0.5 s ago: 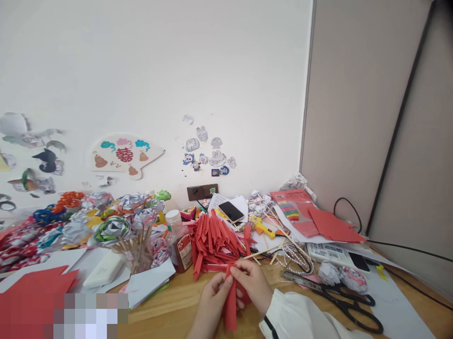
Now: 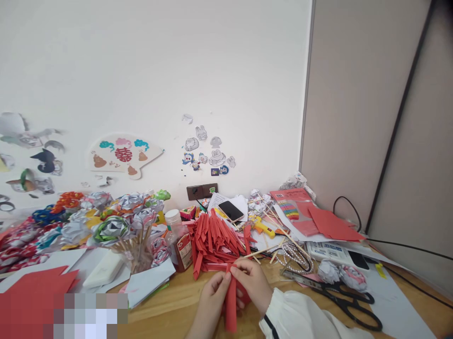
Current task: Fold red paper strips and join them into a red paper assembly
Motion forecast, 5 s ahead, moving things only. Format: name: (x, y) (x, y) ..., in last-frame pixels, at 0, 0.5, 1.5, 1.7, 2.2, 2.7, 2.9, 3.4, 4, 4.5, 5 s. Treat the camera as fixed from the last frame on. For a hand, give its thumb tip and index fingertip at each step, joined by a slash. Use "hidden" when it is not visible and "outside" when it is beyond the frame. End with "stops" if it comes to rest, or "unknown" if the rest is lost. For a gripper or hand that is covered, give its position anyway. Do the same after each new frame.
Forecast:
red paper piece: (231, 298) (229, 301) (242, 274) (238, 275) (223, 260) (227, 261) (228, 261) (226, 262) (227, 286) (233, 297) (230, 301)
left hand: (232, 274)/(234, 283) (234, 276)/(236, 287) (238, 285)/(235, 272) (240, 291)/(238, 275) (230, 274)/(227, 269) (230, 279)/(229, 272) (232, 279)/(230, 274) (235, 282)/(231, 277) (228, 272)/(228, 267) (229, 273)/(233, 275) (226, 271)/(229, 272)
right hand: (234, 268)/(233, 278) (231, 270)/(232, 277) (248, 248)/(249, 257) (242, 253)/(240, 258) (235, 278)/(227, 277) (235, 277)/(233, 276) (234, 274)/(233, 273) (236, 273)/(233, 269) (233, 279)/(229, 272) (237, 271)/(230, 270) (233, 277)/(224, 272)

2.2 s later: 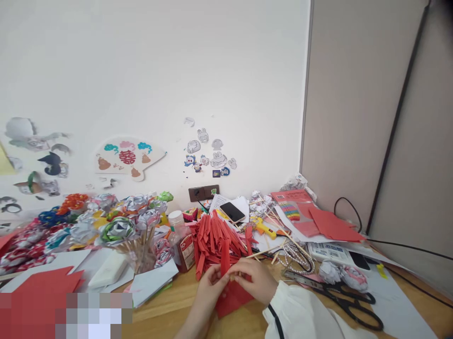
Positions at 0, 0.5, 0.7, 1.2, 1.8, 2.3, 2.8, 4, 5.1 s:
red paper piece: (225, 260) (228, 261) (229, 261) (228, 262) (229, 286) (235, 296) (232, 301) (239, 289) (232, 258)
left hand: (232, 274)/(229, 269) (232, 279)/(231, 273) (234, 279)/(232, 274) (237, 282)/(233, 277) (229, 272)/(230, 267) (231, 273)/(235, 275) (228, 271)/(231, 272) (228, 279)/(227, 285) (230, 274)/(226, 275)
right hand: (236, 278)/(229, 277) (236, 277)/(235, 276) (236, 274)/(235, 273) (237, 274)/(234, 269) (235, 279)/(230, 272) (238, 271)/(232, 270) (235, 277)/(226, 272) (238, 273)/(235, 276) (235, 272)/(233, 271)

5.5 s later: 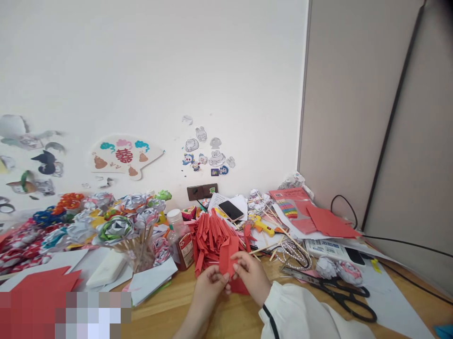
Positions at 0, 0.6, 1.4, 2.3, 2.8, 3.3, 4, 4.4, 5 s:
red paper piece: (229, 257) (229, 280) (233, 281) (236, 286) (237, 289) (239, 285) (232, 268) (231, 269) (230, 273)
left hand: (231, 272)/(226, 275) (225, 267)/(229, 270) (226, 265)/(227, 271) (228, 270)/(230, 273) (230, 270)/(231, 276) (232, 273)/(230, 277) (225, 266)/(223, 265) (222, 265)/(222, 261) (223, 264)/(223, 265)
right hand: (236, 265)/(232, 259) (236, 273)/(228, 258) (238, 268)/(224, 264) (232, 269)/(230, 269) (231, 272)/(232, 270) (234, 267)/(230, 263) (241, 262)/(241, 265) (240, 264)/(233, 260) (241, 263)/(234, 263)

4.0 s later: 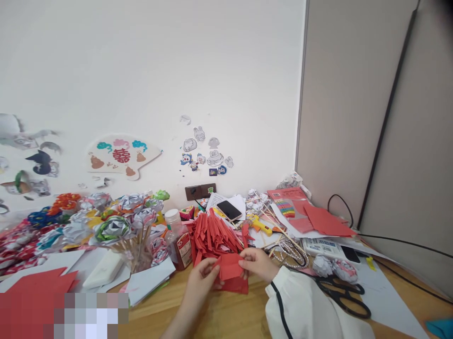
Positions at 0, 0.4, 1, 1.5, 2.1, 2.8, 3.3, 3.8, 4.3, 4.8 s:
red paper piece: (230, 267) (229, 268) (228, 273) (230, 273) (233, 283) (233, 289) (236, 292) (221, 264) (227, 265) (227, 265)
left hand: (223, 265)/(221, 264) (221, 264)/(221, 260) (222, 263)/(221, 265) (227, 270)/(226, 269) (229, 279)/(229, 282) (233, 280)/(229, 290) (235, 292)/(231, 301) (230, 269)/(226, 272) (223, 266)/(219, 263) (220, 264)/(221, 260)
right hand: (239, 261)/(239, 264) (238, 264)/(231, 260) (239, 262)/(232, 262) (235, 266)/(232, 263) (236, 272)/(234, 273) (238, 273)/(230, 270) (238, 270)/(229, 267) (230, 274)/(229, 265) (236, 264)/(235, 265) (237, 262)/(232, 256)

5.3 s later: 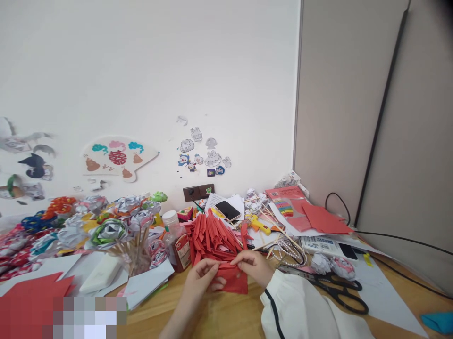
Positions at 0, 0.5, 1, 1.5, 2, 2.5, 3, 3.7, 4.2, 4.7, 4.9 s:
left hand: (221, 264)/(219, 266) (226, 271)/(225, 270) (226, 271)/(225, 276) (224, 267)/(223, 268) (223, 271)/(226, 277) (224, 273)/(224, 284) (225, 277)/(225, 287) (227, 276)/(225, 285) (227, 276)/(227, 280) (226, 275)/(225, 274) (227, 275)/(227, 274)
right hand: (237, 263)/(232, 264) (232, 270)/(230, 272) (233, 269)/(230, 271) (238, 262)/(232, 264) (236, 263)/(232, 270) (232, 271)/(231, 272) (234, 273)/(235, 276) (238, 270)/(239, 275) (236, 275)/(233, 270) stops

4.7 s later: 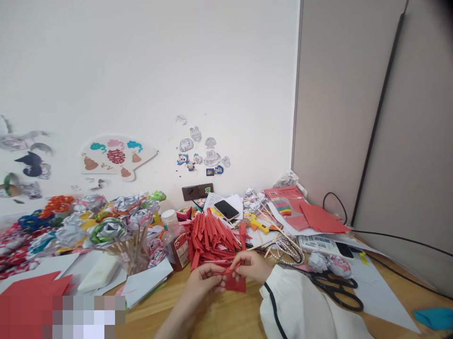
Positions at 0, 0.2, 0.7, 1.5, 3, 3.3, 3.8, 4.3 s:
red paper piece: (228, 271) (228, 272) (222, 271) (218, 268) hidden hidden hidden hidden
red paper piece: (233, 284) (233, 284) (233, 284) (233, 284) (219, 274) (217, 276) (215, 271) (211, 271)
left hand: (225, 274)/(223, 273) (225, 273)/(225, 272) (221, 271)/(218, 266) (214, 261)/(215, 265) (223, 282)/(224, 284) (214, 267)/(217, 269) (216, 265)/(217, 273) (209, 263)/(210, 269)
right hand: (235, 270)/(232, 270) (233, 273)/(231, 270) (229, 277)/(230, 275) (226, 271)/(228, 281) (231, 281)/(231, 284) (232, 284)/(234, 281) (232, 271)/(232, 276) (228, 269)/(229, 274)

